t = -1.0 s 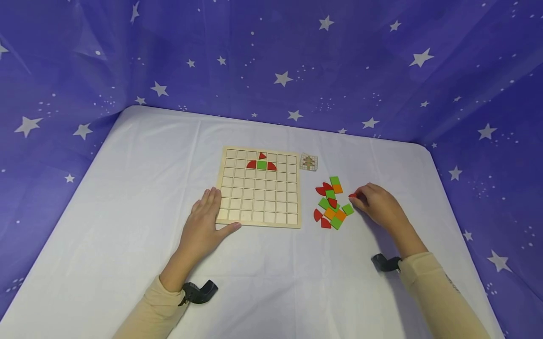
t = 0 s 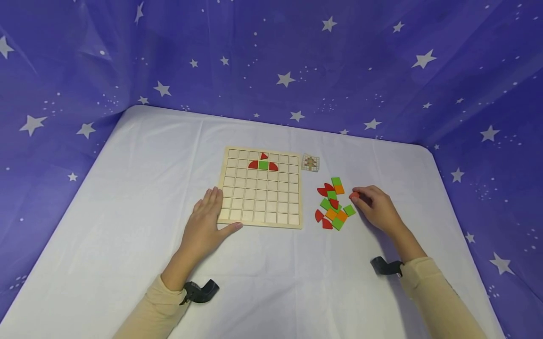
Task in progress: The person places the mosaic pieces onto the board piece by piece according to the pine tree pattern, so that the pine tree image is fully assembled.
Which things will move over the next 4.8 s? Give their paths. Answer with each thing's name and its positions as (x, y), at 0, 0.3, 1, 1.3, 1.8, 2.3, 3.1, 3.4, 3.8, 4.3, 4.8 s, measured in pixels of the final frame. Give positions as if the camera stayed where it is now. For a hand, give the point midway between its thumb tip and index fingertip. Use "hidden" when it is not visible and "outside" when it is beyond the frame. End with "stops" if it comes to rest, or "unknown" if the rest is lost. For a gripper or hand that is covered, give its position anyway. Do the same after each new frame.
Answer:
red quarter-circle tile: (355, 196) (355, 195) (315, 181) (285, 178) (250, 176) (241, 174) stops
right hand: (352, 196) (352, 195) (311, 183) (280, 180) (245, 178) (235, 175) (235, 173) (236, 173) (251, 169) (318, 171) (336, 182)

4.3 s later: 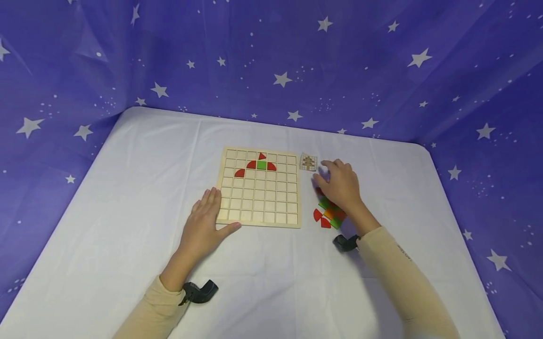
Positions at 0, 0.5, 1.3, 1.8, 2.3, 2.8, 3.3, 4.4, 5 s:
green square tile: (334, 180) (333, 180) (328, 177) (326, 176) (293, 172) (259, 176) (250, 175) stops
right hand: (316, 170) (333, 181) (326, 176) (323, 175) (289, 173) (256, 177) (246, 176) stops

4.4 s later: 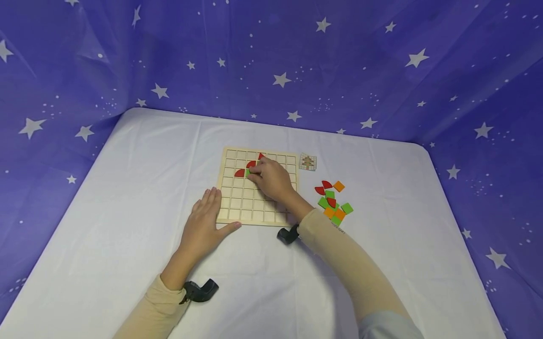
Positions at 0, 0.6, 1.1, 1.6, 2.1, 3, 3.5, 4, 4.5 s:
orange square tile: (339, 186) (339, 186) (339, 186) (339, 187) (339, 187) (336, 186) (334, 185) (303, 174) (265, 178)
right hand: (246, 174) (248, 176) (263, 176) (327, 179) (340, 190) (336, 188) (335, 186) (302, 176) (264, 180)

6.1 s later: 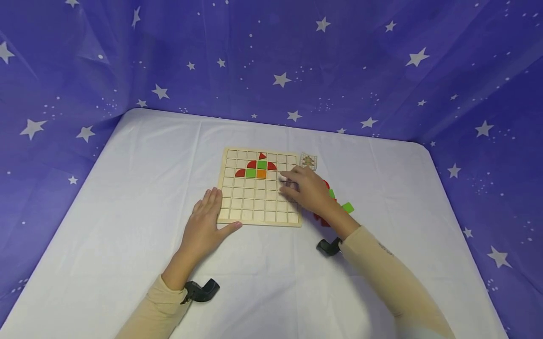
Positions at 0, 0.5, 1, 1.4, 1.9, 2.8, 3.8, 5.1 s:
green square tile: (348, 208) (348, 208) (348, 208) (349, 205) (349, 205) (347, 204) (284, 179) (271, 175)
right hand: (280, 182) (338, 200) (349, 211) (348, 208) (349, 208) (349, 207) (284, 181) (269, 177)

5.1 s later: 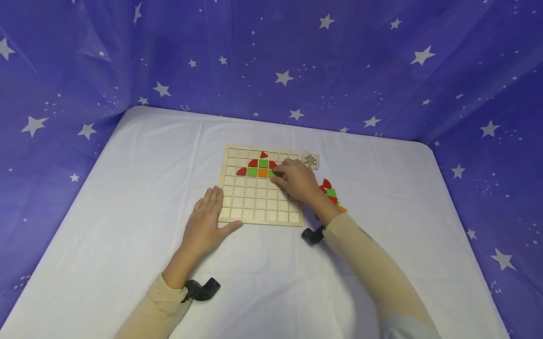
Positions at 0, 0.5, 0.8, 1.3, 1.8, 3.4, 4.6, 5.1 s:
red quarter-circle tile: (327, 184) (327, 183) (327, 183) (327, 183) (327, 179) (327, 179) (290, 176) (284, 174)
right hand: (270, 176) (289, 177) (311, 179) (329, 185) (324, 177) (322, 182) (285, 178) (280, 178)

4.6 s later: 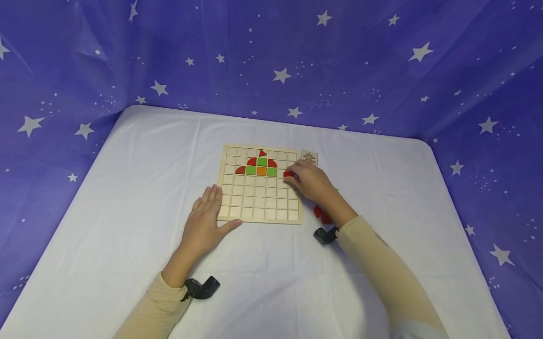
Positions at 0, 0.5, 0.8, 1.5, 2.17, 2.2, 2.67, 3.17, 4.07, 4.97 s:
right hand: (284, 177) (279, 176) (279, 176) (289, 173) (323, 196) (321, 199) (313, 216) (316, 214) (315, 215) (308, 211)

